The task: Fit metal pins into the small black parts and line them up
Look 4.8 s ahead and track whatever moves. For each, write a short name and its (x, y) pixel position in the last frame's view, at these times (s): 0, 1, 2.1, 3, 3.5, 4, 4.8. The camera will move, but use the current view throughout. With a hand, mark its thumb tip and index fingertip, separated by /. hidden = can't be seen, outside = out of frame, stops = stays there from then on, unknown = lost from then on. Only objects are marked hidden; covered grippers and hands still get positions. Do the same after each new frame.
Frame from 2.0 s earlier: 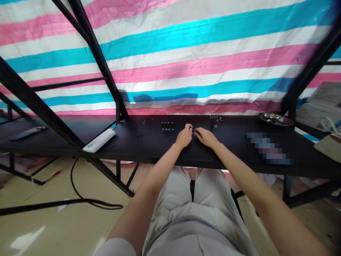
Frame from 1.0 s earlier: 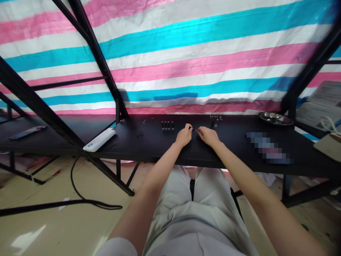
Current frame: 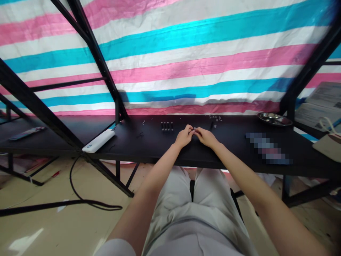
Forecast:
small black part with metal tip: (194, 130) (194, 131) (213, 125) stops
small black part with metal tip: (172, 126) (172, 126) (172, 126) (172, 126) (172, 126) (171, 126) (190, 132)
left hand: (193, 132)/(194, 130) (193, 130)/(195, 127) (190, 131)/(192, 128) (190, 132)/(193, 129) (184, 128)/(183, 123) (176, 128)/(170, 121) (190, 129)/(189, 129)
right hand: (195, 134)/(194, 133) (195, 135)/(193, 133) (212, 127)/(212, 127) (214, 129)/(216, 129) (214, 132)/(215, 133) (206, 134)/(209, 138) (198, 133)/(196, 133)

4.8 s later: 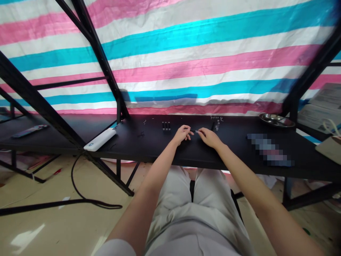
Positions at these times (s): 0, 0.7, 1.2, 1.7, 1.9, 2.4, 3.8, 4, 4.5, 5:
small black part with metal tip: (191, 132) (193, 132) (194, 131) (193, 130) (194, 131) (194, 131) (196, 135) (196, 134) (216, 126) (215, 127)
left hand: (191, 129)/(190, 129) (192, 130)/(191, 129) (190, 128)/(190, 131) (190, 126)/(189, 131) (189, 126)/(189, 131) (190, 128)/(190, 131) (195, 135)/(195, 134) stops
right hand: (199, 133)/(197, 133) (198, 132)/(197, 133) (198, 132)/(197, 132) (198, 133)/(197, 133) (201, 132)/(199, 134) (198, 133)/(198, 134) (197, 136)/(196, 135) (197, 137)/(196, 136) (215, 130)/(215, 130) (213, 130)/(213, 131)

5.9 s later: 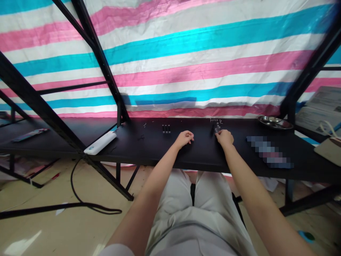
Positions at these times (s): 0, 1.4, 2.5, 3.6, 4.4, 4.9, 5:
small black part with metal tip: (169, 129) (171, 129) (193, 130) (193, 134) (194, 136) (198, 135) (203, 133)
left hand: (193, 136)/(193, 136) (178, 127)/(177, 128) (191, 133)/(193, 131) (190, 130)/(191, 130) (194, 136)/(195, 132) (192, 134)/(193, 131) (191, 134)/(192, 131)
right hand: (216, 134)/(217, 134) (221, 131)/(221, 129) (200, 134)/(199, 128) (199, 137)/(198, 136) (196, 139)/(194, 138) (199, 138)/(200, 138) (203, 135)/(205, 137)

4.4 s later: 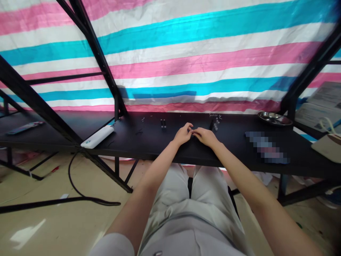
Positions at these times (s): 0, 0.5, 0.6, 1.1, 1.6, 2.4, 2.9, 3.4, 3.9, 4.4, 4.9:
small black part with metal tip: (192, 131) (197, 131) (202, 128) (213, 126) (215, 128) (216, 128) (216, 125) (216, 125) (216, 125) hidden hidden
small black part with metal tip: (165, 123) (165, 123) (165, 123) (165, 123) (165, 123) (165, 123) (168, 123) (171, 123) (174, 123) (193, 130) (192, 132)
right hand: (194, 134)/(192, 133) (197, 133)/(198, 134) (201, 130)/(203, 132) (211, 129)/(213, 131) (213, 131)/(213, 132) (214, 131)/(219, 129) (218, 128)/(223, 125) (217, 128)/(221, 126) (222, 125)/(223, 123) (199, 130)/(198, 127) (195, 132)/(195, 133)

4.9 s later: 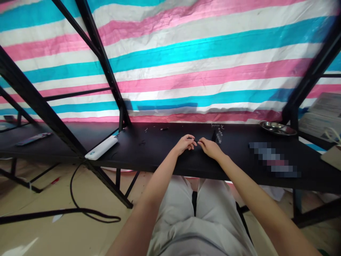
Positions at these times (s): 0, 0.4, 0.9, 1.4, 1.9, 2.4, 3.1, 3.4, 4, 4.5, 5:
small black part with metal tip: (196, 143) (196, 143) (195, 143) (196, 141) (196, 140) (208, 141) (216, 139) (217, 141) (221, 143) stops
left hand: (195, 140)/(194, 138) (194, 138)/(193, 139) (193, 137)/(193, 139) (192, 136)/(191, 138) (194, 138)/(193, 139) (197, 141)/(197, 140) (197, 141)/(196, 142) (196, 141)/(196, 142) (197, 141)/(196, 142) (184, 138)/(182, 133) (171, 134)/(169, 130)
right hand: (199, 143)/(199, 144) (198, 142)/(200, 144) (198, 142)/(200, 144) (201, 144)/(202, 143) (201, 143)/(200, 142) (207, 144)/(208, 145) (215, 141)/(217, 143) (216, 143)/(218, 144) (219, 144)/(222, 145) (217, 141)/(225, 140) (222, 135)/(226, 138)

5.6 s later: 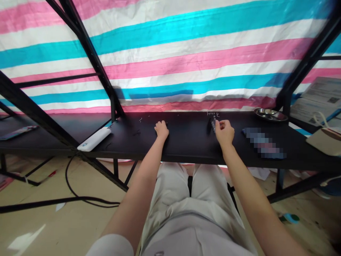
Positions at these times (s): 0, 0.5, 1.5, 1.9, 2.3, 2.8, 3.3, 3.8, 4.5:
small black part with metal tip: (159, 124) (182, 125) (193, 131) stops
left hand: (164, 129)/(165, 125) (178, 129)/(181, 126) (191, 133)/(193, 130) (191, 132)/(192, 131) (192, 133)/(192, 131) (190, 131)/(192, 129) (189, 130)/(191, 128) (188, 129)/(190, 128) (187, 130)/(189, 129)
right hand: (216, 122)/(218, 124) (193, 136)/(189, 129) (194, 135)/(191, 131) (194, 134)/(193, 130) (197, 131)/(197, 134) (197, 131)/(196, 133) (197, 132)/(196, 132) (198, 131)/(195, 129) (196, 133)/(195, 131)

